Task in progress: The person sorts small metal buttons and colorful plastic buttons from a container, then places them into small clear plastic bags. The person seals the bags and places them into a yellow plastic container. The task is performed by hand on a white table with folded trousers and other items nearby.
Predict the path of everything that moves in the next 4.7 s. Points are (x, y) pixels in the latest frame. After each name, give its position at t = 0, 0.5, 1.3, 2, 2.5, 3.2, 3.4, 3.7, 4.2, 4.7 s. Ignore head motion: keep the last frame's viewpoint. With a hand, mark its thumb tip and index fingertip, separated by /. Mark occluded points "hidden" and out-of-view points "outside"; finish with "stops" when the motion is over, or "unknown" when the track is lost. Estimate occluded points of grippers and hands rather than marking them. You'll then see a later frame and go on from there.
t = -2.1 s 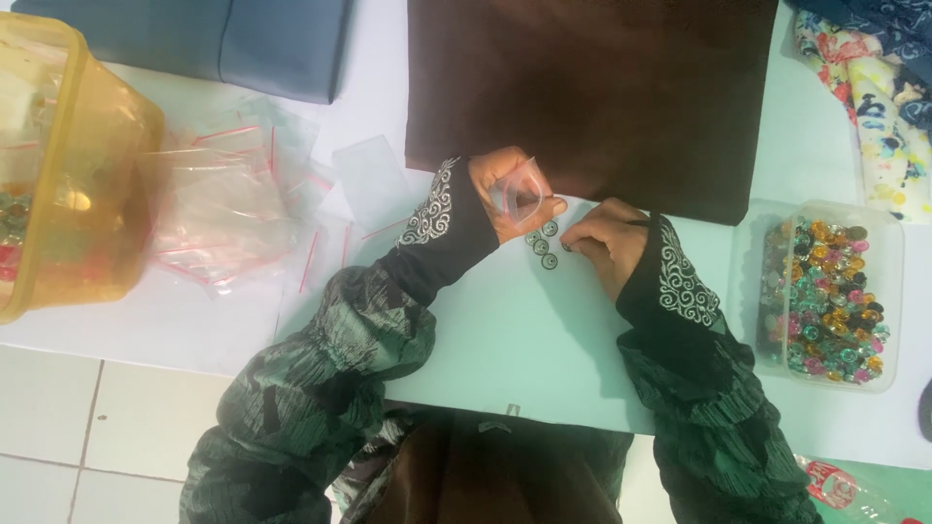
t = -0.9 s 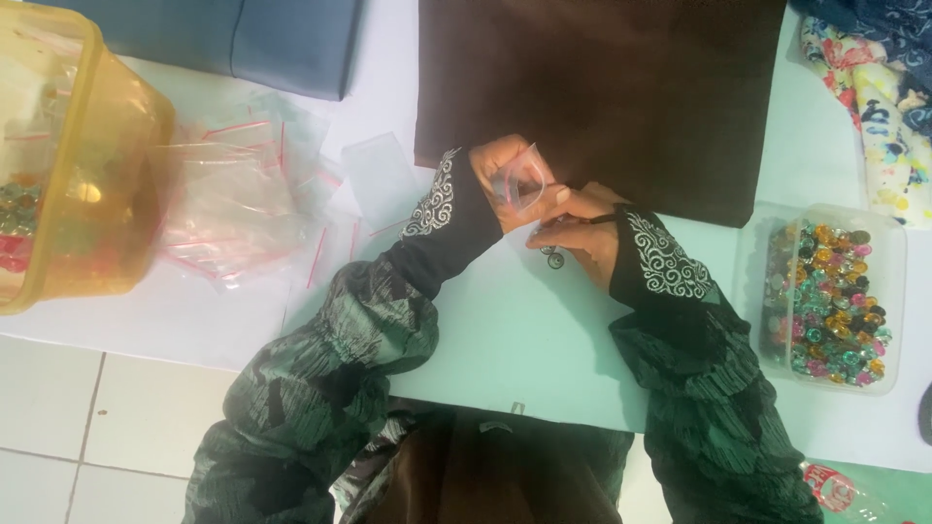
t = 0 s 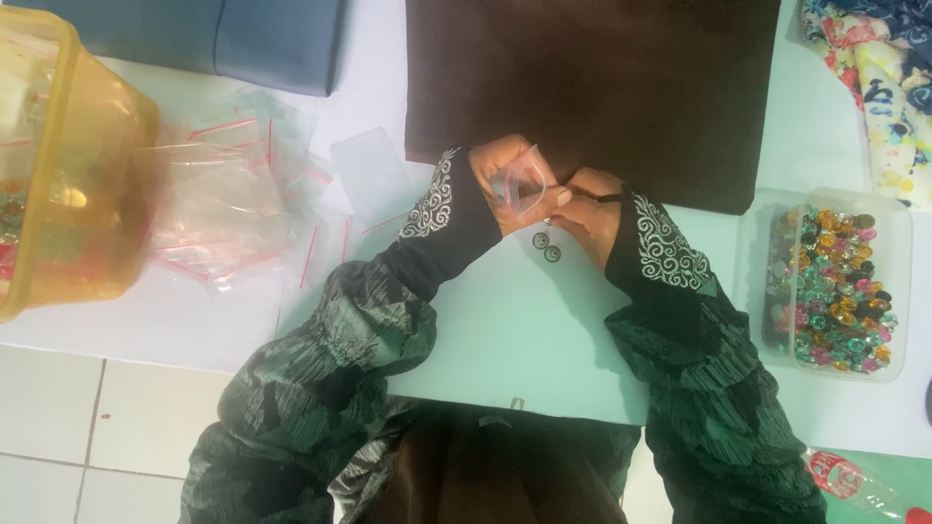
small clear zip bag: (521, 180) (523, 180) (517, 178) (507, 177) (515, 194) (505, 170) (510, 168) (512, 163) (523, 173) (525, 184)
small metal button: (552, 253) (552, 253) (552, 253) (552, 253) (552, 253) hidden hidden hidden (590, 202) hidden
small metal button: hidden (544, 224) (538, 224) (555, 217) (530, 187) hidden hidden hidden hidden hidden
left hand: (574, 196)/(546, 189) (573, 202)/(549, 192) (567, 200)/(546, 187) (558, 183)/(543, 181) (542, 208)/(539, 200) (559, 190)/(543, 175) (570, 182)/(535, 181) (555, 199)/(527, 181) (559, 195)/(548, 170) (548, 191)/(534, 200)
right hand: (548, 226)/(550, 225) (550, 229)/(549, 228) (543, 227)/(542, 227) (561, 213)/(555, 210) (547, 178)/(530, 174) (539, 246)/(533, 245) (543, 245)/(536, 250) (556, 236)/(544, 243) (582, 195)/(585, 184) (546, 160)/(527, 165)

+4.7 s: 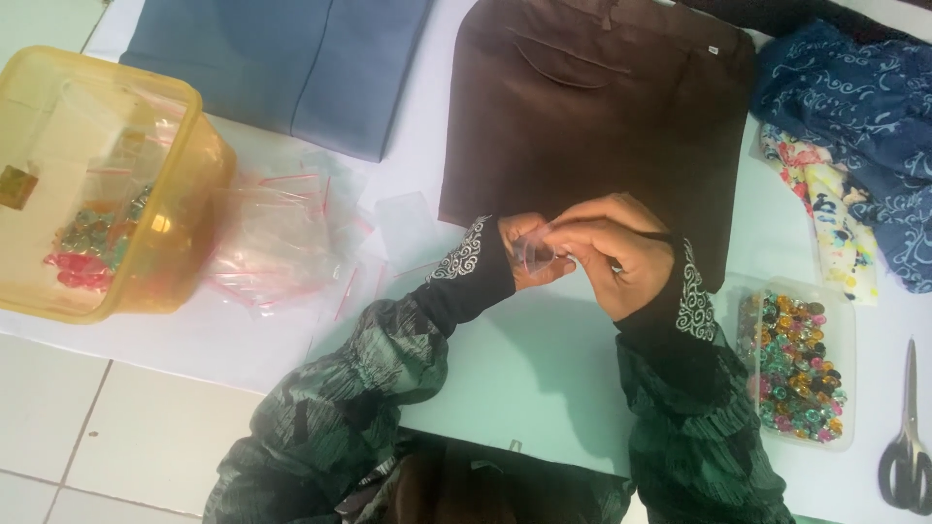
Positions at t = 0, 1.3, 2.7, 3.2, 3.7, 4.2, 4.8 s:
small clear zip bag: (534, 250) (571, 219) (547, 230) (554, 223) (539, 223) (555, 177) (568, 185)
left hand: (553, 258)/(542, 265) (577, 271)/(582, 248) (547, 200)/(558, 202) (564, 221)/(562, 205) (527, 194)/(529, 186) (552, 217)/(541, 190) (551, 213)/(550, 189)
right hand: (562, 238)/(547, 240) (608, 182)/(615, 169) (567, 210)/(565, 222) (572, 201)/(570, 216) (549, 236)/(543, 236) (555, 220)/(554, 205) (559, 220)/(559, 199)

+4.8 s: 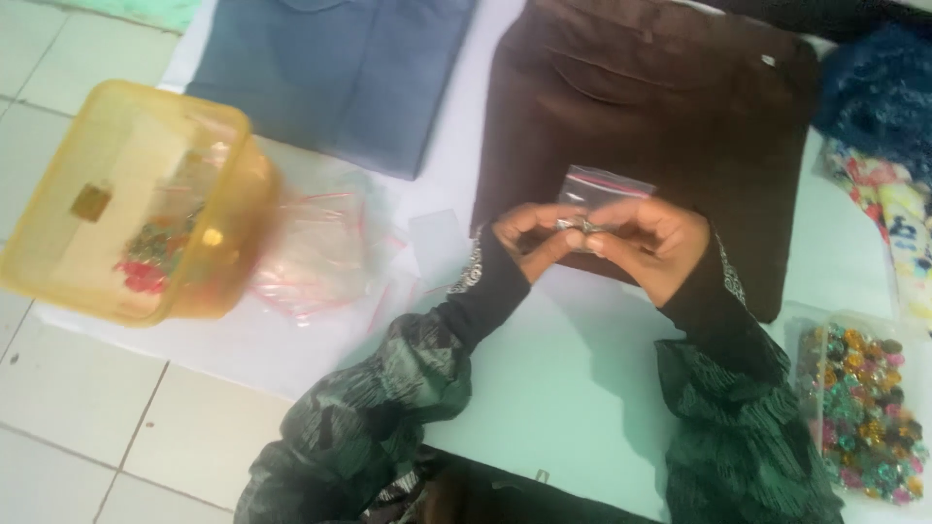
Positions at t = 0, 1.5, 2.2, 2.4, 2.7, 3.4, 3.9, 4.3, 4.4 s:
small clear zip bag: (599, 204) (199, 201) (199, 201) hidden hidden hidden hidden hidden hidden
left hand: (578, 234)/(578, 209) (148, 218)/(112, 173) (358, 277)/(374, 241) (473, 312)/(488, 280) (657, 359)/(670, 329) (782, 462)/(804, 453) (784, 458)/(810, 453) (814, 428)/(837, 418) (820, 408)/(849, 398)
right hand: (587, 241)/(588, 219) (195, 213)/(174, 193) (452, 262)/(447, 247) (485, 316)/(485, 304) (727, 378)/(731, 364) (802, 391)/(797, 376) (833, 411)/(827, 397) (903, 413)/(895, 394) (892, 403)/(888, 384)

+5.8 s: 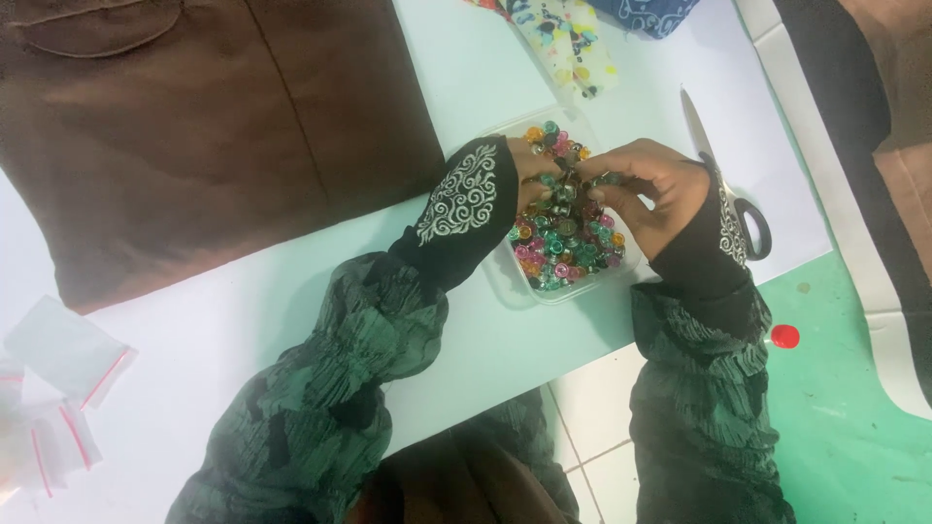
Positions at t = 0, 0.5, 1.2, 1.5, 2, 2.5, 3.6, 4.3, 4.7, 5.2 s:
left hand: (558, 174)/(563, 154) (555, 176)/(566, 147) (373, 258)/(398, 239) (302, 294)/(320, 267) (299, 317)/(293, 257) (301, 312)/(294, 284) (611, 220)/(630, 176) (514, 219)/(549, 185) (492, 217)/(528, 193) (579, 218)/(590, 209)
right hand: (583, 183)/(579, 164) (580, 184)/(573, 159) (446, 276)/(419, 268) (344, 300)/(331, 296) (344, 293)/(320, 267) (306, 311)/(288, 293) (591, 251)/(582, 227) (606, 203)/(597, 187) (605, 216)/(598, 192) (619, 223)/(605, 199)

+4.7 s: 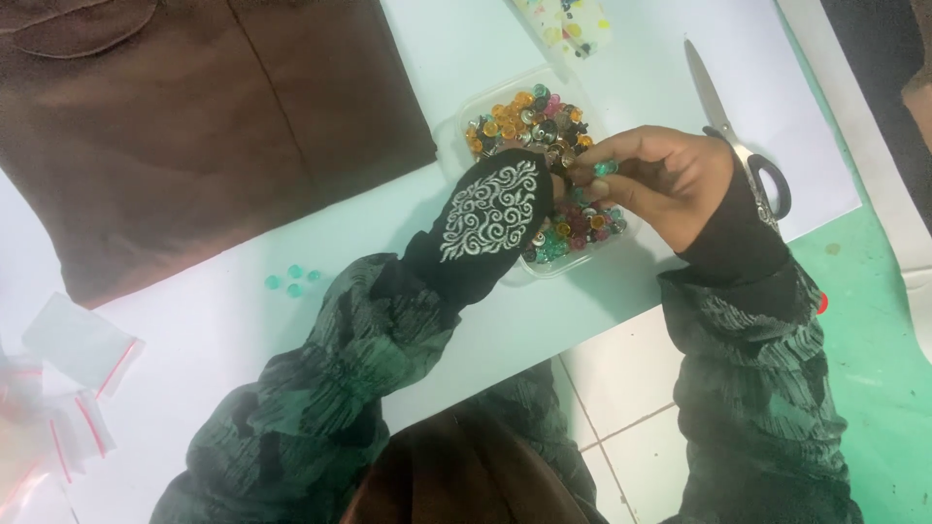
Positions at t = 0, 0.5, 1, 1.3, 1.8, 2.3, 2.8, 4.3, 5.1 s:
handful of teal plastic buttons: (603, 170) (611, 175) (615, 164) (617, 168) (621, 174) hidden hidden (232, 308) (235, 309)
left hand: (482, 194)/(518, 166) (562, 187)/(575, 176) (553, 163)/(572, 146) (561, 171)/(583, 156) (562, 172)/(583, 144) (550, 182)/(562, 164) (558, 187)/(558, 181) (267, 317)/(273, 276) (286, 359)/(264, 265)
right hand: (588, 182)/(580, 156) (604, 189)/(589, 164) (599, 185)/(586, 160) (596, 184)/(586, 175) (568, 181)/(568, 168) (597, 202)/(589, 179) (600, 202)/(592, 190) (320, 306)/(295, 301) (317, 312)/(307, 271)

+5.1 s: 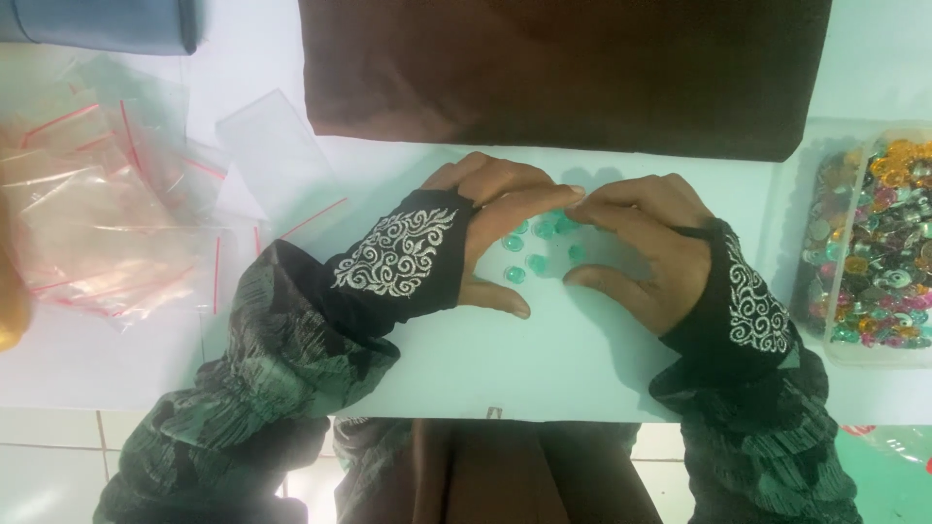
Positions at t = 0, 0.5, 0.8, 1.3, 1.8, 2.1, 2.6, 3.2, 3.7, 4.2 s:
handful of teal plastic buttons: (545, 242) (548, 235) (541, 242) (534, 238) (525, 236) (520, 238) (512, 245) (509, 262) (506, 278) (585, 232)
left hand: (540, 314)/(572, 195) (526, 238)/(549, 177) (507, 207)/(532, 173) (513, 215)/(535, 179) (512, 210)/(535, 175) (509, 212)/(535, 176) (509, 207)/(532, 174) (504, 196)/(533, 166) stops
right hand: (573, 268)/(576, 214) (597, 233)/(582, 221) (625, 239)/(619, 223) (565, 256)/(565, 235) (599, 237)/(599, 222) (553, 236)/(543, 233) (576, 234)/(569, 231) (564, 225)/(543, 221) (537, 244)/(505, 241) (501, 284)/(462, 272)

